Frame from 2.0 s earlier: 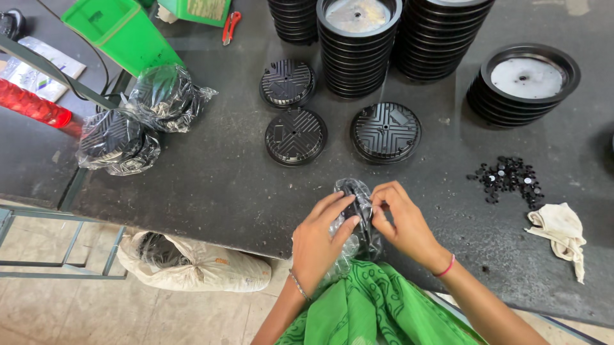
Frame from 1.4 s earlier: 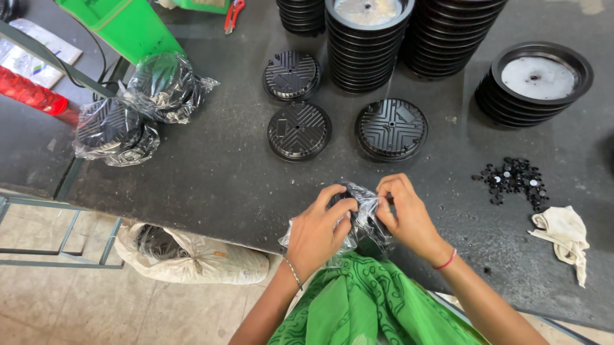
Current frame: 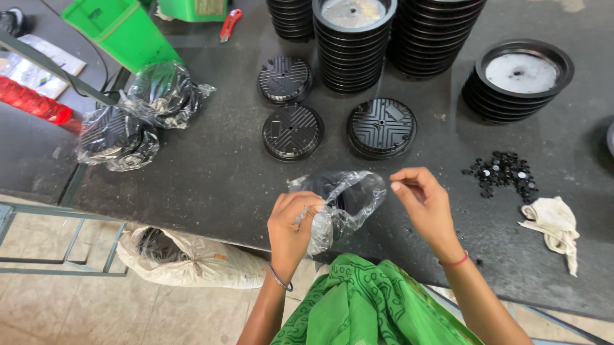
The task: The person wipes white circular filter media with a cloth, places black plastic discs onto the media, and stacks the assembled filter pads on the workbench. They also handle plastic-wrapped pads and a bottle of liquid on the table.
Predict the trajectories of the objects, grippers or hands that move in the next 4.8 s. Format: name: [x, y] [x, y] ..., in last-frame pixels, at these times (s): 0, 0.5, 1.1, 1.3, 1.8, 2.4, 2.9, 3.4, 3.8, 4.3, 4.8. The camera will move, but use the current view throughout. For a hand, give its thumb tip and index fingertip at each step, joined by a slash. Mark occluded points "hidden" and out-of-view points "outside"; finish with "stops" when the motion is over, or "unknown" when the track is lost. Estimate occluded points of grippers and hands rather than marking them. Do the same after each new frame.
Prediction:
clear plastic bag: [338, 203] [347, 221] [342, 228] [342, 233] [239, 237] [224, 244] [357, 294] outside [435, 312] hidden hidden
thick stack of black ribbed discs: [336, 203] [345, 217] [339, 229] [339, 235] [306, 212] [236, 181] stops
left hand: [318, 206]/[318, 202] [361, 222]/[361, 217] [294, 213]/[300, 213] [297, 220]/[299, 218] [176, 242]/[189, 238] [165, 215]/[173, 225] [356, 265]/[370, 262] [398, 297]/[388, 288] [400, 259]/[390, 255] [383, 288]/[375, 284] [393, 292]/[391, 290]
right hand: [394, 187]/[392, 180] [375, 236]/[384, 203] [379, 223]/[375, 214] [374, 228]/[373, 221] [338, 211]/[338, 211] [265, 228]/[272, 194] [345, 313]/[373, 289] outside [448, 288]/[444, 282] [418, 260]/[417, 258] [419, 268]/[422, 264]

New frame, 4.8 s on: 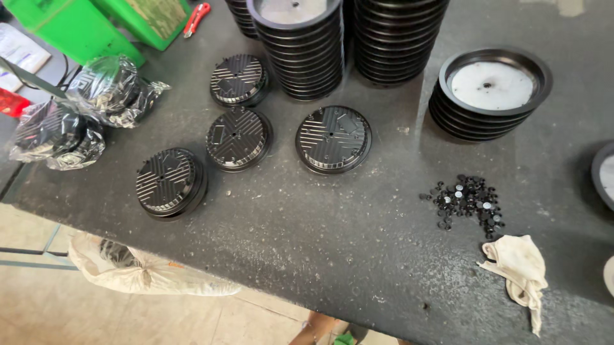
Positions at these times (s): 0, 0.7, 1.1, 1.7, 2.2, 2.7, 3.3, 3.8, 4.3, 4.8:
black ribbed dish with white filter: [334, 139] [334, 139] [344, 141] [322, 173] [318, 238] [318, 226] stops
white cloth: [518, 271] [518, 271] [518, 271] [515, 254] outside outside outside outside outside [355, 201]
white plastic bottle: [609, 276] [609, 276] [609, 276] [609, 276] [609, 276] outside outside outside [603, 271] outside
left hand: [355, 310]/[354, 307] [360, 197]/[355, 152] [362, 194]/[367, 138] [310, 180]/[314, 157] [294, 214]/[295, 206] [288, 210]/[285, 201] [257, 207]/[258, 199] [262, 200]/[265, 194] [263, 213]/[266, 206] [305, 212]/[298, 196]
right hand: [387, 285]/[392, 281] [396, 327]/[399, 313] outside/[398, 338] [518, 272]/[526, 255] outside outside outside outside [599, 237]/[603, 203] [375, 205]/[361, 193]

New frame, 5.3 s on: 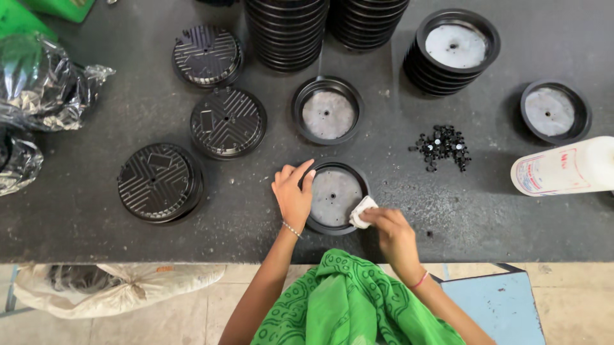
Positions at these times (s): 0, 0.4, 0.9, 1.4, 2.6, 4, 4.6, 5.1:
black ribbed dish with white filter: [334, 197] [335, 193] [334, 192] [333, 188] [335, 191] [281, 204] stops
black ribbed dish with white filter: [327, 111] [327, 111] [327, 111] [327, 111] [327, 111] [349, 161] [355, 160] [348, 162]
white cloth: [363, 212] [342, 166] [315, 240] [360, 166] [300, 222] [381, 179] [312, 146] [342, 126]
left hand: [313, 172]/[312, 161] [310, 171]/[309, 160] [310, 168]/[308, 157] [367, 224]/[359, 199] [303, 176]/[300, 157] [380, 196]/[359, 162] [378, 195]/[365, 168] [382, 194]/[364, 166]
right hand: [383, 218]/[365, 211] [359, 169]/[345, 167] [328, 246]/[321, 234] [369, 173]/[366, 162] [315, 222]/[301, 226] [393, 190]/[386, 180] [327, 149]/[316, 143] [353, 135]/[345, 128]

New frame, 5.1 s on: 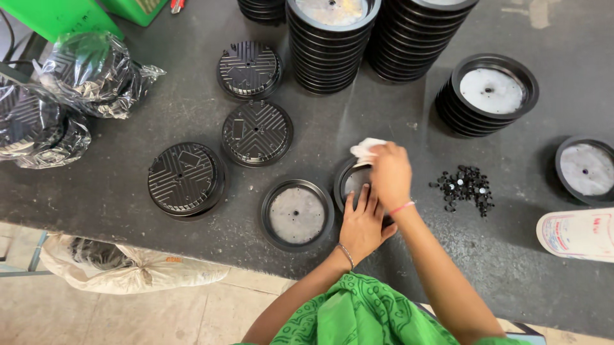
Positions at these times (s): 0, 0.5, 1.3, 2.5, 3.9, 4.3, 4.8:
black ribbed dish with white filter: [366, 187] [372, 189] [371, 186] [384, 196] [375, 213] stops
white cloth: [366, 151] [329, 181] [358, 235] [482, 238] [538, 245] stops
left hand: [396, 225]/[382, 194] [388, 236]/[377, 201] [355, 162]/[360, 150] [358, 196]/[353, 174] [350, 198]/[345, 186] stops
right hand: [376, 162]/[369, 154] [339, 189]/[326, 180] [372, 231]/[360, 228] [474, 249]/[477, 231] [383, 215]/[385, 206] stops

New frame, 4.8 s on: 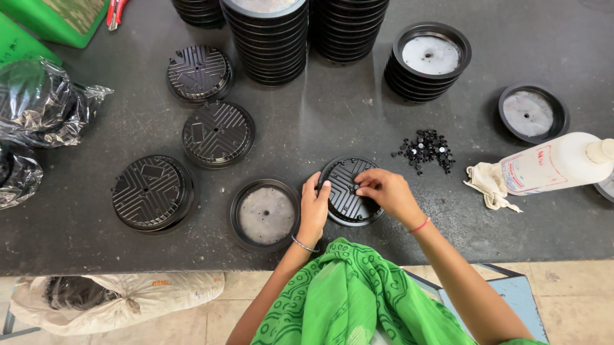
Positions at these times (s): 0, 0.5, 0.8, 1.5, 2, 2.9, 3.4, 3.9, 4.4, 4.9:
black ribbed dish with white filter: [266, 215] [266, 215] [266, 215] [266, 215] [266, 215] [264, 212] [321, 183] stops
black ribbed dish with white filter: [352, 191] [357, 187] [359, 187] [363, 164] [447, 29] [437, 43] [433, 45] stops
small black plug: hidden hidden hidden hidden hidden hidden hidden [356, 164] [328, 178] [330, 179]
left hand: [327, 183]/[321, 173] [339, 187]/[328, 165] [343, 189]/[333, 164] [333, 172]/[330, 143] [263, 180]/[248, 159] [293, 234]/[291, 218] [288, 172]/[288, 166] [290, 168]/[289, 168] [296, 168]/[295, 167] [300, 169]/[298, 167]
right hand: [360, 192]/[360, 180] [368, 188]/[364, 141] [370, 194]/[360, 144] [402, 169]/[392, 153] [441, 67]/[432, 55] [426, 87]/[420, 70] [392, 159]/[393, 151] [360, 168]/[362, 159] [334, 182]/[332, 175] [335, 183]/[333, 176]

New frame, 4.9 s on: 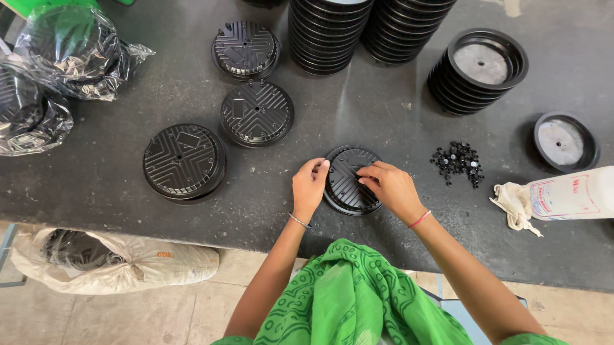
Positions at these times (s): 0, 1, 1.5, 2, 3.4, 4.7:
black ribbed dish with white filter: [353, 179] [357, 182] [354, 179] [352, 176] [489, 51] [480, 52]
short stack of black ribbed discs: [257, 112] [257, 112] [257, 112] [257, 112] [257, 112] [316, 149]
left hand: [326, 162]/[323, 160] [326, 162]/[326, 164] [326, 158]/[327, 160] [325, 162]/[324, 160] [264, 202]/[253, 183] [306, 140]/[291, 124]
right hand: [362, 181]/[360, 174] [366, 184]/[352, 146] [359, 178]/[346, 140] [355, 179]/[346, 136] [481, 72]/[478, 70] [500, 205]/[508, 193]

